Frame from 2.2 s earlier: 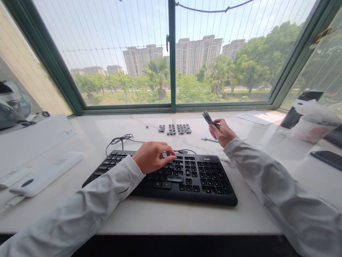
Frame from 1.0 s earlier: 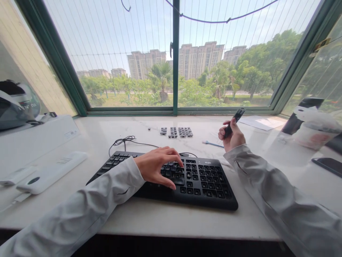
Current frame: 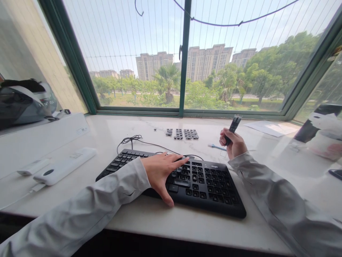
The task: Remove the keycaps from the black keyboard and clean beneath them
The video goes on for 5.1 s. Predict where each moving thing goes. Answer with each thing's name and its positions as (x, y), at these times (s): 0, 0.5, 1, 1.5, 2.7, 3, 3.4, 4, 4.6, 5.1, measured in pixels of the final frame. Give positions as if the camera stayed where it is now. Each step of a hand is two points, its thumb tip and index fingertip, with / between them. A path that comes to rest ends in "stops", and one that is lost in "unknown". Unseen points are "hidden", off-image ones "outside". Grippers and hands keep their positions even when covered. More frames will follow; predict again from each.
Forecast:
black keyboard: (174, 180) (174, 175) (173, 173) (164, 172) (167, 172) stops
black keycap puller tool: (232, 130) (237, 127) (241, 125) (208, 135) (205, 150) (201, 149) (191, 154) (193, 156) (188, 161) (192, 157)
long black keycap: (182, 183) (183, 178) (186, 178) (184, 175) (181, 172) (181, 172) hidden hidden hidden hidden
left hand: (169, 208)/(189, 158) (172, 195)/(187, 153) (181, 197)/(188, 151) (182, 194)/(184, 152) (188, 176)/(186, 173) (187, 177)/(186, 173) (187, 178)/(185, 174) (187, 178)/(183, 174) (185, 177)/(178, 174) (186, 178)/(182, 175)
right hand: (223, 128)/(222, 134) (228, 126)/(227, 131) (232, 123)/(233, 127) (203, 130)/(203, 138) (196, 142)/(200, 151) (193, 145)/(196, 152) (181, 159)/(184, 160) (182, 161)/(183, 157) (180, 165)/(180, 162) (182, 162)/(181, 158)

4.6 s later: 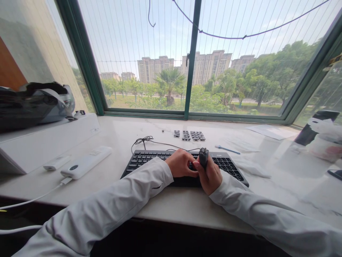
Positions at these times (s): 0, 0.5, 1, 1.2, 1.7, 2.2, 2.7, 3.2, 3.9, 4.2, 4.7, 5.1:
black keycap puller tool: (203, 159) (206, 156) (202, 157) (203, 158) (200, 158) (198, 166) (221, 147) (212, 153) (216, 145) (227, 134) (222, 135) (220, 135)
long black keycap: hidden hidden hidden hidden hidden hidden (190, 155) (195, 151) (197, 150) (181, 142) (174, 137) hidden
left hand: (199, 174)/(192, 172) (200, 174)/(195, 172) (200, 174)/(193, 171) (200, 174)/(192, 171) (199, 173)/(191, 171) (198, 173)/(192, 171) (199, 157)/(198, 155) (199, 155)/(194, 149) (197, 154)/(195, 148) (182, 144)/(178, 141) (173, 141)/(169, 139) (176, 139)/(174, 136)
right hand: (196, 162)/(195, 160) (197, 160)/(195, 156) (196, 161)/(194, 156) (196, 162)/(193, 157) (195, 162)/(193, 159) (194, 164)/(193, 163) (208, 148)/(211, 149) (204, 153)/(203, 153) (203, 148)/(202, 148) (218, 136)/(217, 138) (222, 138)/(222, 137) (223, 140)/(222, 138)

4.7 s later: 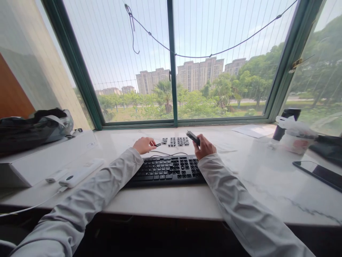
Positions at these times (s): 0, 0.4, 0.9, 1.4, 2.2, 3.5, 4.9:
left hand: (158, 148)/(155, 147) (162, 146)/(161, 143) (162, 146)/(161, 144) (163, 146)/(161, 144) (160, 142)/(161, 142) (163, 142)/(162, 143) (164, 146)/(161, 144)

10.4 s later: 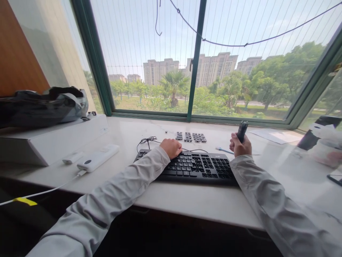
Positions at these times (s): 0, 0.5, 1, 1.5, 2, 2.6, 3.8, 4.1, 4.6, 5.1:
black keycap puller tool: (241, 134) (204, 132) (203, 138) (202, 138) (202, 138) (201, 138) (198, 135) stops
left hand: (183, 150)/(178, 151) (187, 151)/(184, 152) (188, 154)/(186, 154) (191, 156)/(187, 154) (191, 155)/(189, 154) (187, 155)/(189, 154) (188, 155)/(188, 154) (188, 154)/(189, 154) (191, 155)/(189, 153) (187, 153)/(186, 153)
right hand: (231, 132)/(232, 136) (195, 130)/(201, 136) (195, 132)/(199, 138) (195, 132)/(198, 140) (194, 135)/(198, 140) (193, 136)/(199, 141) (189, 135)/(195, 141) (188, 135)/(194, 140) (192, 129)/(194, 138) (189, 132)/(194, 139)

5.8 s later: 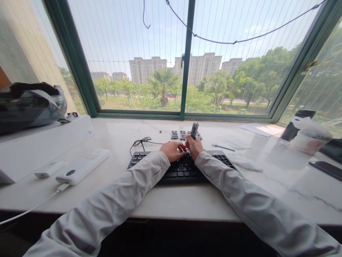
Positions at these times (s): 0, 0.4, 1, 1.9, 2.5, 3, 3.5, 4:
black keycap puller tool: (194, 133) (194, 135) (197, 136) (210, 130) (188, 139) (195, 136) stops
small black keycap: hidden hidden hidden (189, 143) (174, 140) (164, 134) hidden hidden
left hand: (186, 155)/(186, 152) (187, 153)/(187, 152) (190, 149)/(187, 148) (191, 147)/(190, 144) (178, 143)/(175, 141) (168, 139)/(165, 138) (169, 132)/(166, 132) (168, 133)/(166, 132)
right hand: (184, 134)/(190, 140) (185, 136)/(187, 145) (187, 133)/(190, 144) (200, 125)/(205, 134) (191, 139)/(192, 140) (198, 138)/(200, 139) stops

